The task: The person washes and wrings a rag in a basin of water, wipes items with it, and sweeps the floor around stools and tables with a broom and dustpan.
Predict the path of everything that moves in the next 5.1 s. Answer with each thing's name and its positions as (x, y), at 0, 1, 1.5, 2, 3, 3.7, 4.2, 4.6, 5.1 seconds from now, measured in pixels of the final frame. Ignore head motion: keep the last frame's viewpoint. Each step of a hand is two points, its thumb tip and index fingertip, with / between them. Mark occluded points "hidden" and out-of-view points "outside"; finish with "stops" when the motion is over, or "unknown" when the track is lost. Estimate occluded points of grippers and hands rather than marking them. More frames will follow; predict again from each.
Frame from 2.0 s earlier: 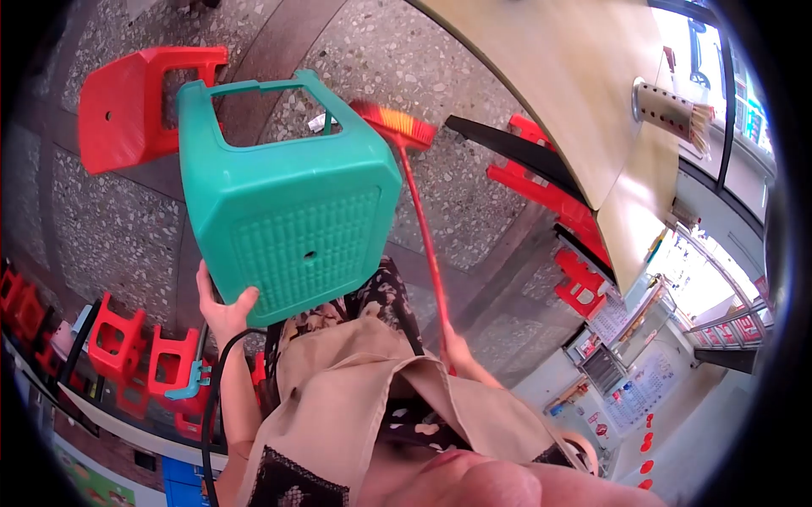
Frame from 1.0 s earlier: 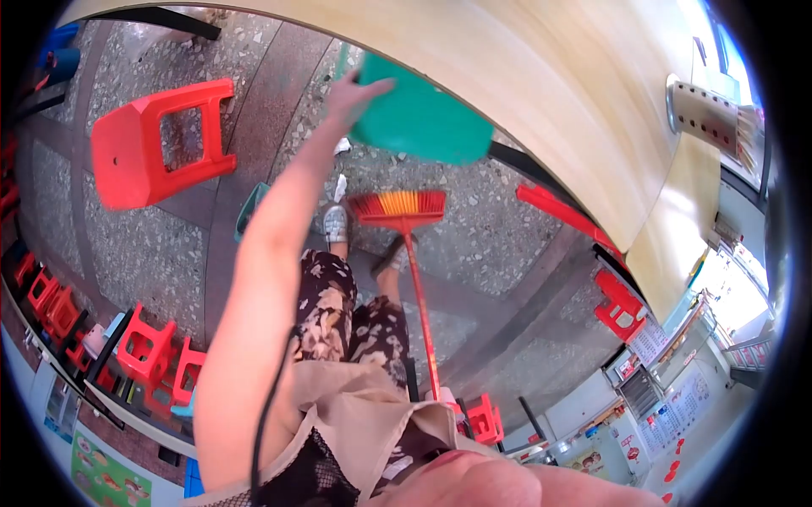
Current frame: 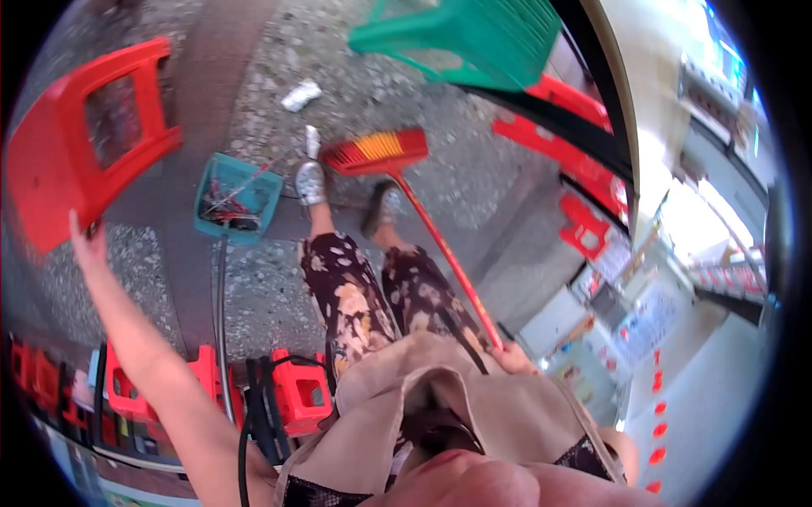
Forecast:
red plastic stool: (86, 139) outside (260, 20) stops
red broom: (429, 228) (432, 227) (439, 270) (455, 292) (333, 350) (381, 378) (302, 406) (370, 373) (271, 405)
teal long-handled dustpan: (237, 200) (237, 200) (237, 200) (267, 275) (236, 299) (233, 317) (229, 322) (221, 320) (204, 319)
left hand: (72, 218)/(82, 214) outside (362, 393)/(345, 385) (268, 456)/(254, 453) (227, 456)/(221, 451) (217, 465)/(215, 459) (216, 460)/(213, 455) (202, 464)/(198, 459) (187, 459)/(181, 453)
right hand: (489, 349)/(494, 352) (484, 350)/(486, 355) (464, 351)/(464, 356) (453, 311)/(445, 323) (327, 377)/(331, 383) (369, 400)/(371, 405) (338, 448)/(344, 452) (359, 392)/(363, 396) (315, 442)/(324, 444)

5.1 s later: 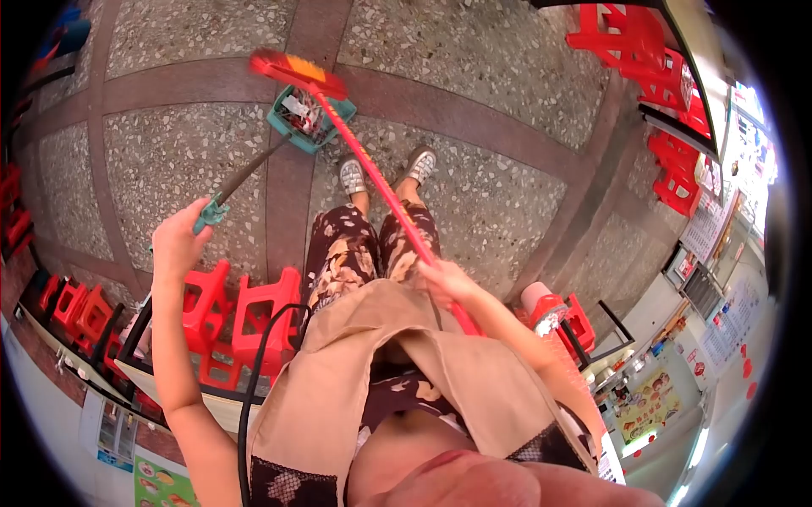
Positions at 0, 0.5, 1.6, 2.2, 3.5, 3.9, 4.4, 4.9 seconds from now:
red broom: (370, 171) (442, 114) (301, 145) (292, 47) outside outside hidden hidden
teal long-handled dustpan: (308, 119) (282, 114) (188, 171) (168, 175) (70, 45) hidden hidden hidden
left hand: (205, 227)/(204, 201) (189, 249)/(184, 223) (183, 297)/(176, 278) (186, 332)/(176, 311) (43, 161)/(45, 147) unknown
right hand: (421, 260)/(434, 274) (442, 142)/(445, 166) (357, 182)/(374, 212) (304, 58)/(326, 79) outside outside unknown

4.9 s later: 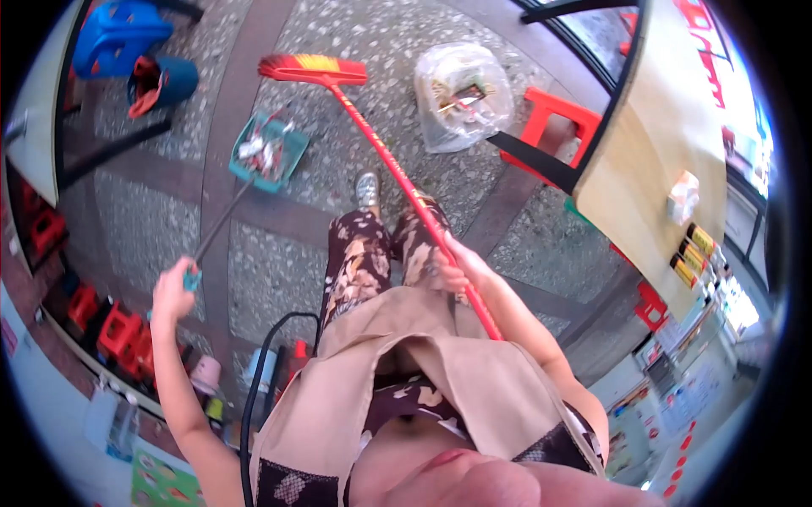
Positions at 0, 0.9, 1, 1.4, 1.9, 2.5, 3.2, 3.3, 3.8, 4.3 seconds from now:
red broom: (396, 171) (518, 78) (515, 68) outside (319, 4) outside outside outside outside hidden
teal long-handled dustpan: (268, 152) (271, 97) (265, 96) (242, 122) (251, 134) (267, 20) outside stops
left hand: (185, 288)/(191, 270) (160, 228)/(162, 212) (153, 232)/(156, 215) (161, 279)/(160, 262) (148, 277)/(148, 263) (132, 49)/(138, 32) unknown
right hand: (448, 229)/(451, 260) (533, 114)/(523, 135) (524, 87)/(513, 105) outside outside/(317, 11) outside outside outside outside unknown

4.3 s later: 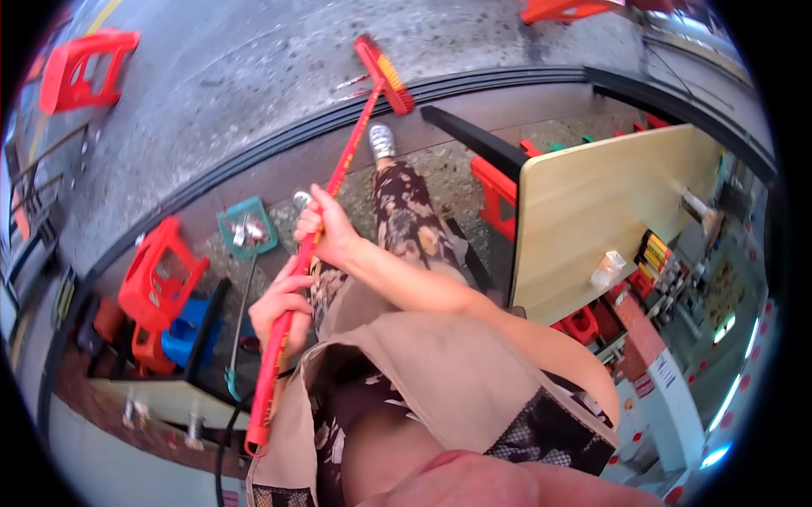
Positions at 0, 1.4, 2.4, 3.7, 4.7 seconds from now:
red broom: (330, 196) (178, 340) (165, 361) (161, 322) (63, 307)
left hand: (306, 304)/(308, 307) (186, 385)/(185, 391) (170, 405)/(171, 413) (152, 347)/(146, 353) (52, 331)/(49, 333)
right hand: (316, 186)/(321, 210) (171, 299)/(182, 305) (144, 302)/(153, 314) (167, 301)/(168, 293) (60, 293)/(70, 284)

